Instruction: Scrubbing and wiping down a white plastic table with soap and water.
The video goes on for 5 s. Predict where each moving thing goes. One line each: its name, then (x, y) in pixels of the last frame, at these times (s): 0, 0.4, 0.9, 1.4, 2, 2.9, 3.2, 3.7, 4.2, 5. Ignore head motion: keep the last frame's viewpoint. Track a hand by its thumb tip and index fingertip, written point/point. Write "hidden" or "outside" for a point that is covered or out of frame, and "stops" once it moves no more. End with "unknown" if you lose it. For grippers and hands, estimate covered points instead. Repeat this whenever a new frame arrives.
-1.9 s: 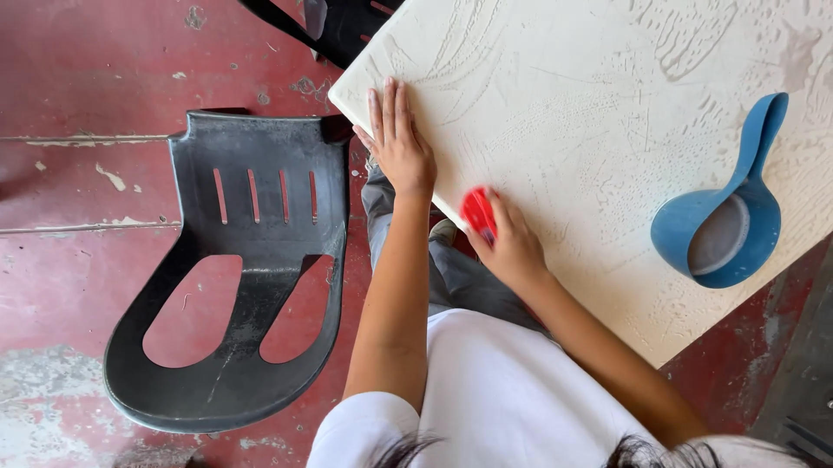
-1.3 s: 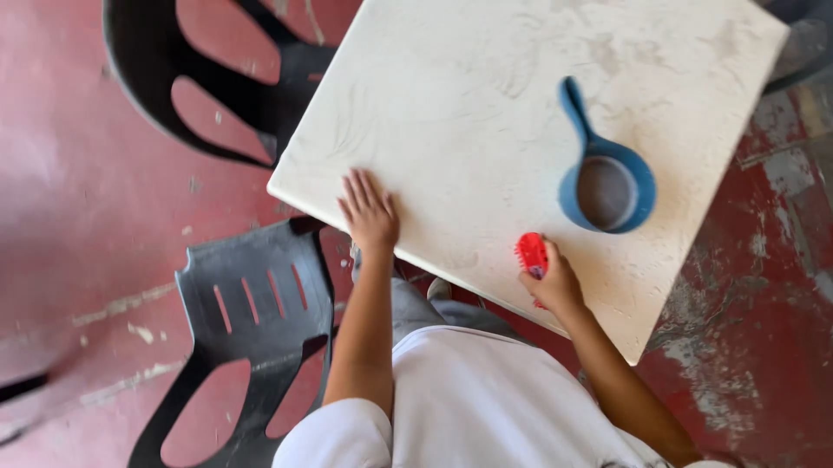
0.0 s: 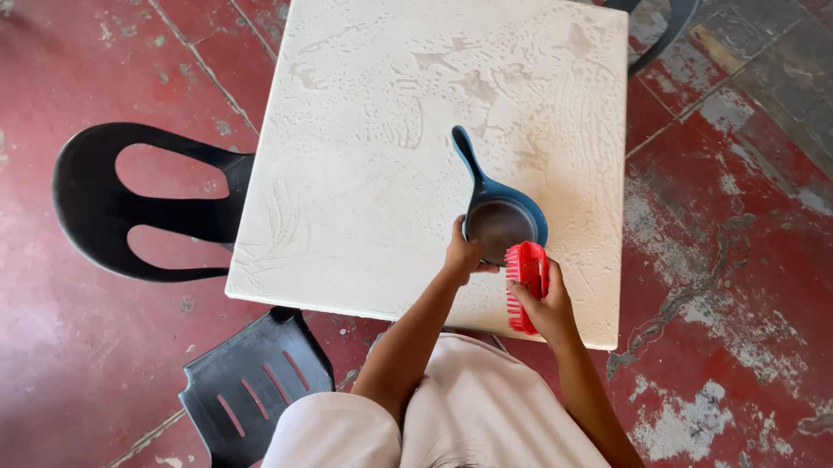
red scrub brush: (526, 286) (464, 260) (391, 324) outside outside outside outside outside outside outside
blue plastic water dipper: (502, 221) (448, 228) (373, 311) outside outside outside outside outside outside outside
left hand: (475, 248)/(461, 216) (432, 264)/(415, 231) (390, 341)/(349, 324) outside outside outside outside outside outside outside
right hand: (510, 283)/(529, 256) (452, 257)/(470, 230) (383, 334)/(376, 283) outside outside outside outside outside outside outside

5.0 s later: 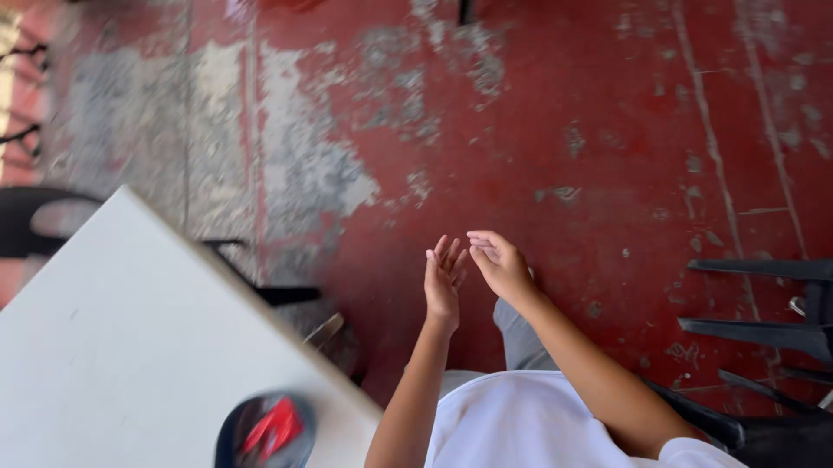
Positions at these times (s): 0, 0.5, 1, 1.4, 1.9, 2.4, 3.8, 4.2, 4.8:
left hand: (430, 250)/(448, 236) (591, 61)/(599, 67) outside outside outside outside outside outside outside
right hand: (473, 248)/(469, 234) (643, 96)/(638, 90) outside outside outside outside outside outside outside

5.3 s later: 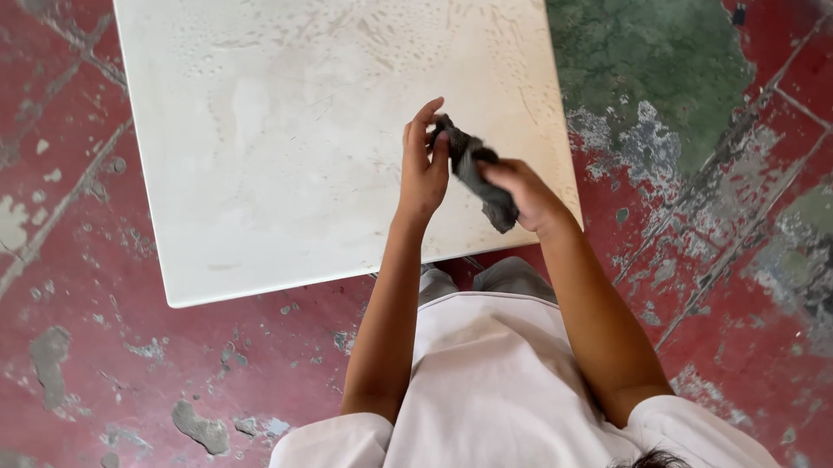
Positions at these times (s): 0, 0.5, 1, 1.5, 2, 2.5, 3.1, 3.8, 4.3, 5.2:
dark gray cleaning cloth: (476, 172) (774, 251) outside outside outside outside outside outside outside outside
left hand: (443, 133)/(443, 103) (714, 263)/(794, 223) outside outside outside outside outside outside outside outside
right hand: (483, 171)/(471, 171) (749, 237)/(735, 241) outside outside outside outside outside outside outside outside

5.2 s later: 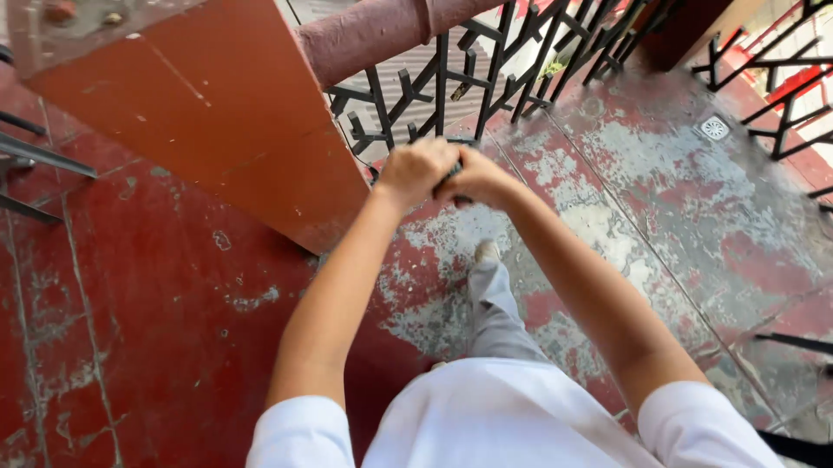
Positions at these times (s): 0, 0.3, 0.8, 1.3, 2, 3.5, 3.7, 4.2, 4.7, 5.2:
dark gray cleaning cloth: (450, 175) (430, 18) outside outside outside outside (333, 35) (253, 234) outside outside
left hand: (443, 164)/(448, 158) (420, 5)/outside outside outside outside outside (327, 19)/(305, 25) (267, 225)/(241, 240) outside outside
right hand: (438, 201)/(435, 173) (422, 34)/(417, 10) outside outside outside outside (338, 38)/(323, 46) (256, 233)/(243, 235) (33, 449)/(28, 459) outside

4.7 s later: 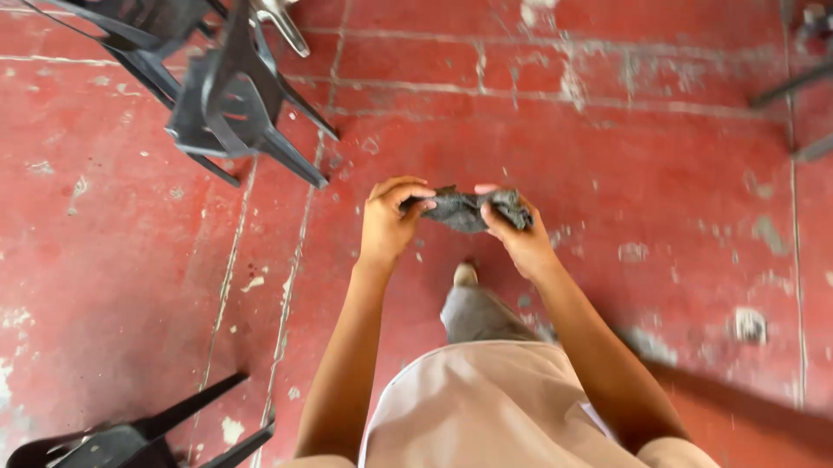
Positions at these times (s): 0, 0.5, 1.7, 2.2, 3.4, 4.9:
dark gray cleaning cloth: (465, 209) outside outside outside outside outside
left hand: (431, 204)/(428, 191) outside outside outside outside outside
right hand: (487, 206)/(484, 189) outside outside outside outside outside

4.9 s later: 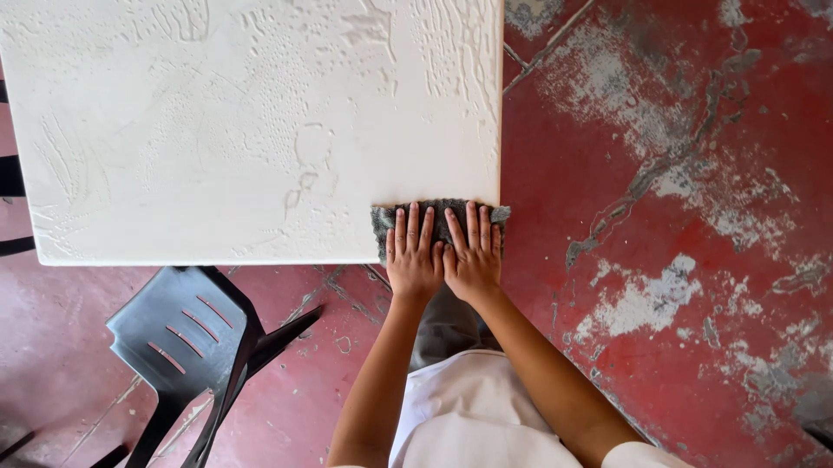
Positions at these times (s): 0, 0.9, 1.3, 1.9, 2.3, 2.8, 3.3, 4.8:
dark gray cleaning cloth: (439, 227) (460, 159) (456, 141) outside outside outside outside outside
left hand: (438, 237)/(429, 204) (480, 164)/(465, 130) (482, 131)/(462, 102) outside outside outside outside outside
right hand: (449, 242)/(453, 207) (491, 167)/(500, 135) (479, 139)/(491, 120) outside outside outside outside outside

